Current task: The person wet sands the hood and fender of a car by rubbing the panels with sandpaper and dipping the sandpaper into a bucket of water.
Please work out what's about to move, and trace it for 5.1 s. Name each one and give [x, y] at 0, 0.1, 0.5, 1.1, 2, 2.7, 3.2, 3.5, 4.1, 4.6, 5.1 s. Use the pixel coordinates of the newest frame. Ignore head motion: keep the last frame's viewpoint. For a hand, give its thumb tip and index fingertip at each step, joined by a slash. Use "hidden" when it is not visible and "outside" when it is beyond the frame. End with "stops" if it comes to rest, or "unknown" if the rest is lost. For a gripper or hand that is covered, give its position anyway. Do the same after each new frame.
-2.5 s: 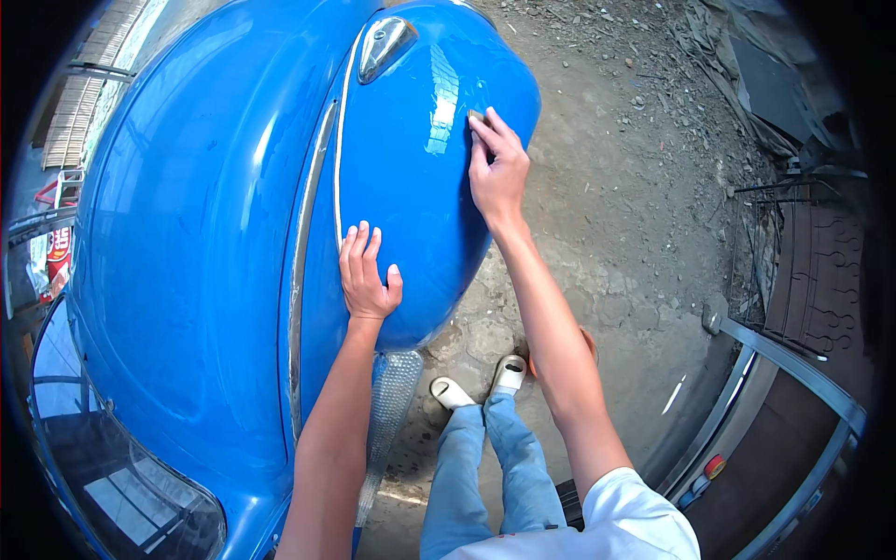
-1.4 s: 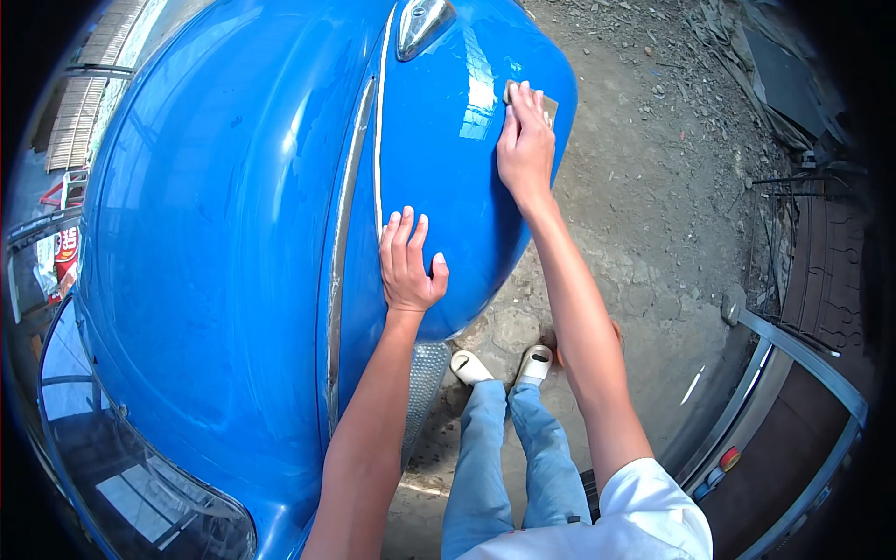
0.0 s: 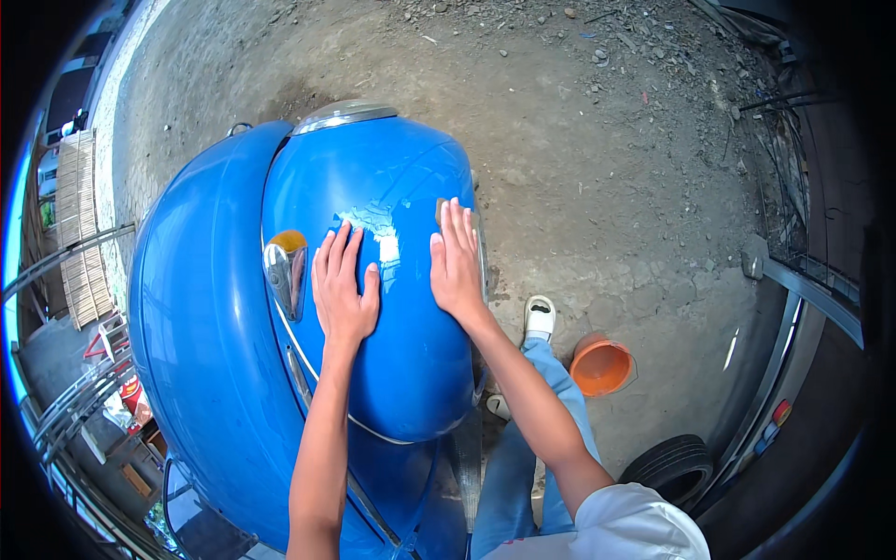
small piece of sandpaper: [447, 210] [466, 164] [479, 183] [459, 193] [414, 184] [442, 200] [438, 196] [449, 183] [382, 193] [378, 212] [434, 172]
left hand: [372, 267]/[359, 232] [374, 269]/[361, 231] [378, 274]/[365, 240] [381, 271]/[368, 240] [388, 269]/[375, 237] stops
right hand: [438, 235]/[447, 205] [459, 182]/[465, 167] [473, 179]/[474, 182] [464, 192]/[472, 178] [421, 204]/[407, 188] [437, 202]/[443, 191] [430, 204]/[433, 189] [444, 182]/[433, 164] [404, 214]/[377, 190] [399, 229]/[374, 209] [448, 195]/[428, 175]

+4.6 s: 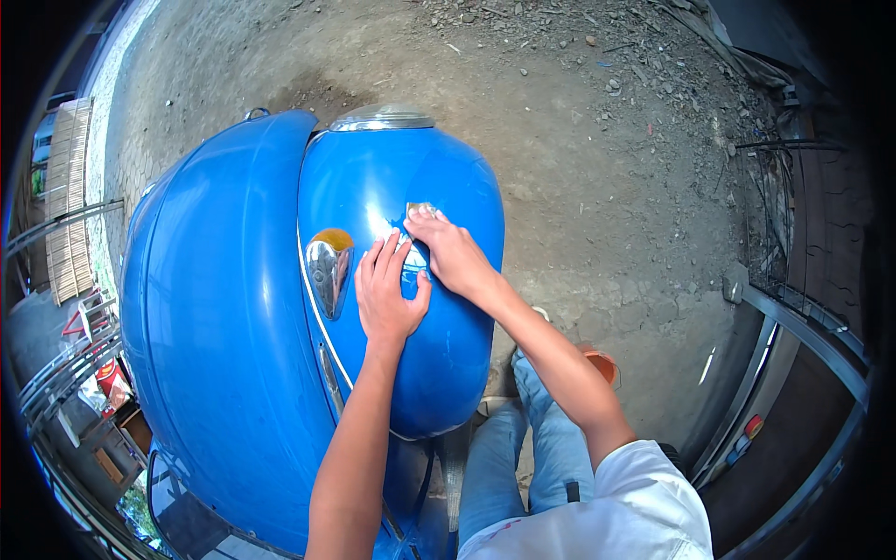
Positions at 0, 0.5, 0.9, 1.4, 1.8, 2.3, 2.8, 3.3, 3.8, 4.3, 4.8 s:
small piece of sandpaper: [419, 211] [473, 179] [457, 195] [433, 218] [390, 289] [383, 265] [382, 165] [430, 132] hidden hidden hidden
left hand: [419, 274]/[410, 243] [420, 272]/[409, 238] [426, 268]/[417, 233] [401, 259]/[404, 230] [354, 296]/[335, 267] [353, 293]/[340, 271] [359, 293]/[348, 269] stops
right hand: [438, 230]/[415, 209] [483, 203]/[466, 181] [506, 175]/[496, 159] [455, 256]/[434, 230] [416, 317]/[384, 296] [408, 286]/[380, 265] [404, 189]/[388, 166] [431, 151]/[425, 133] [444, 128]/[450, 119] [379, 139]/[381, 120] [390, 146]/[417, 110]

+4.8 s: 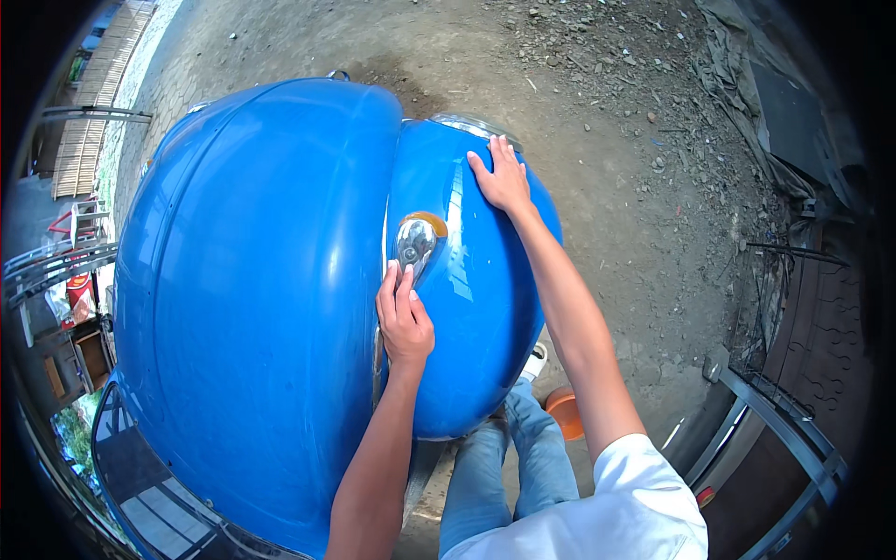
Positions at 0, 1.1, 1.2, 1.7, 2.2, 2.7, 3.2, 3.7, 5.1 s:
small piece of sandpaper: hidden [463, 203] [457, 176] [465, 207] [472, 239] [479, 272] [483, 257] [459, 284] [537, 258]
right hand: [466, 162]/[495, 138] [449, 259]/[455, 210] [451, 214]/[460, 170] [454, 235]/[461, 198] [462, 255]/[465, 224] [469, 288]/[474, 269] [489, 276]/[483, 254] [467, 310]/[454, 281] [543, 255]/[551, 233]

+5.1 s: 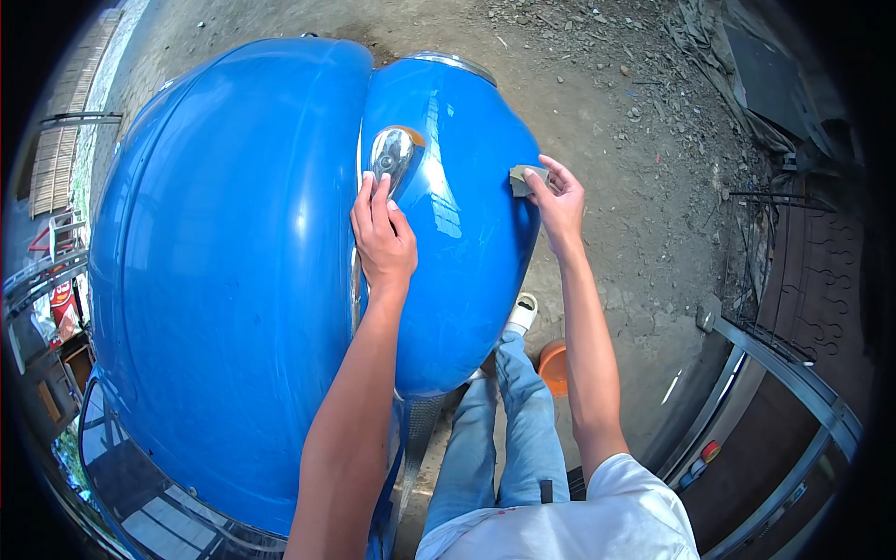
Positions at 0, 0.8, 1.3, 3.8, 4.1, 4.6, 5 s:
small piece of sandpaper: [526, 181] [513, 176] [505, 173] [459, 307] [441, 152] [461, 250] [459, 331]
left hand: [392, 202]/[387, 175] [397, 202]/[389, 175] [397, 197]/[387, 170] [410, 223]/[397, 188] [421, 293]/[417, 263] [414, 301]/[407, 272] [409, 290]/[414, 264]
right hand: [533, 176]/[539, 156] [521, 182]/[514, 159] [509, 200]/[503, 171] [465, 320]/[442, 308] [463, 179]/[437, 158] [478, 273]/[450, 253] [459, 348]/[443, 332]

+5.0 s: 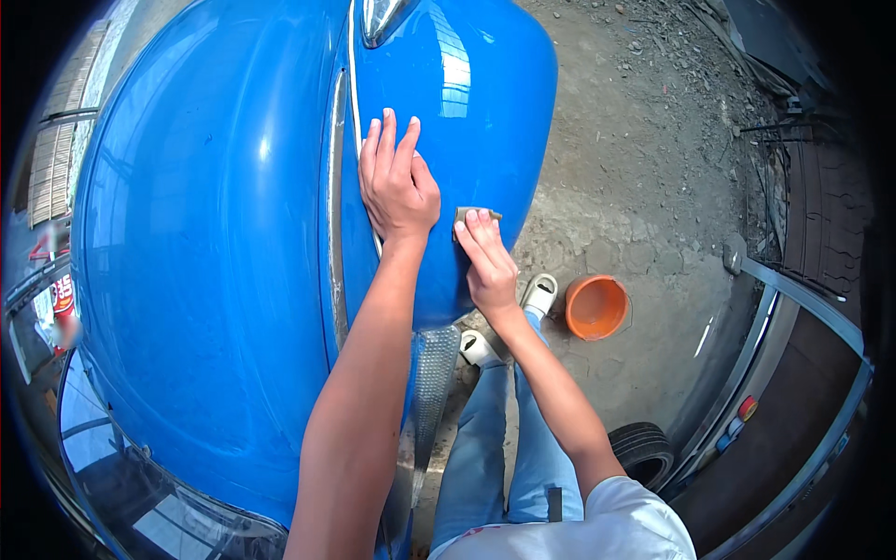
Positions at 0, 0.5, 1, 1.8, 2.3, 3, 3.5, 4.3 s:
small piece of sandpaper: [476, 217] [521, 105] [529, 128] [511, 129] [484, 134] [467, 151] [440, 130] [388, 100]
left hand: [410, 156]/[415, 121] [404, 148]/[400, 114] [393, 148]/[383, 115] [401, 153]/[389, 119] [401, 161]/[401, 131] [449, 149]/[433, 122] [437, 142]/[434, 128] [422, 130]/[394, 98]
right hand: [476, 245]/[456, 214] [520, 141]/[523, 103] [522, 160]/[529, 127] [510, 163]/[506, 130] [484, 165]/[470, 133] [504, 139]/[486, 112] [502, 104]/[501, 105] [471, 99]/[480, 86]

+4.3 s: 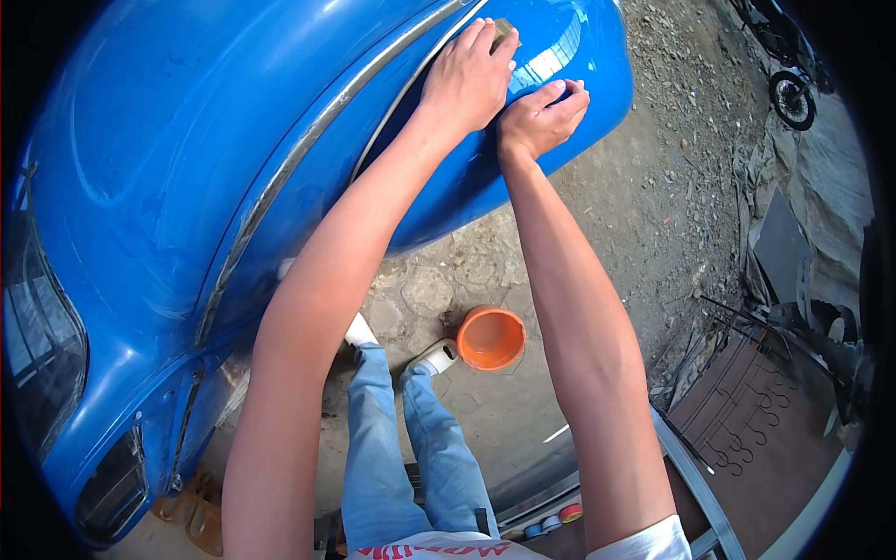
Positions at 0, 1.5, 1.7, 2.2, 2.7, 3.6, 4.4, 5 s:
small piece of sandpaper: [500, 34] [421, 162] [413, 182] [421, 178] [414, 182] [425, 304] [493, 329] [484, 336]
left hand: [501, 73]/[504, 37] [450, 205]/[425, 151] [446, 221]/[418, 169] [436, 204]/[429, 161] [407, 191]/[404, 176] [422, 321]/[416, 293] [484, 330]/[487, 323] [474, 343]/[481, 332]
right hand: [556, 84]/[566, 84] [541, 84]/[558, 67] [541, 84]/[558, 67] [546, 84]/[563, 67] [543, 81]/[560, 66] [506, 280]/[506, 267] [487, 327]/[492, 323] [488, 335]/[484, 330]

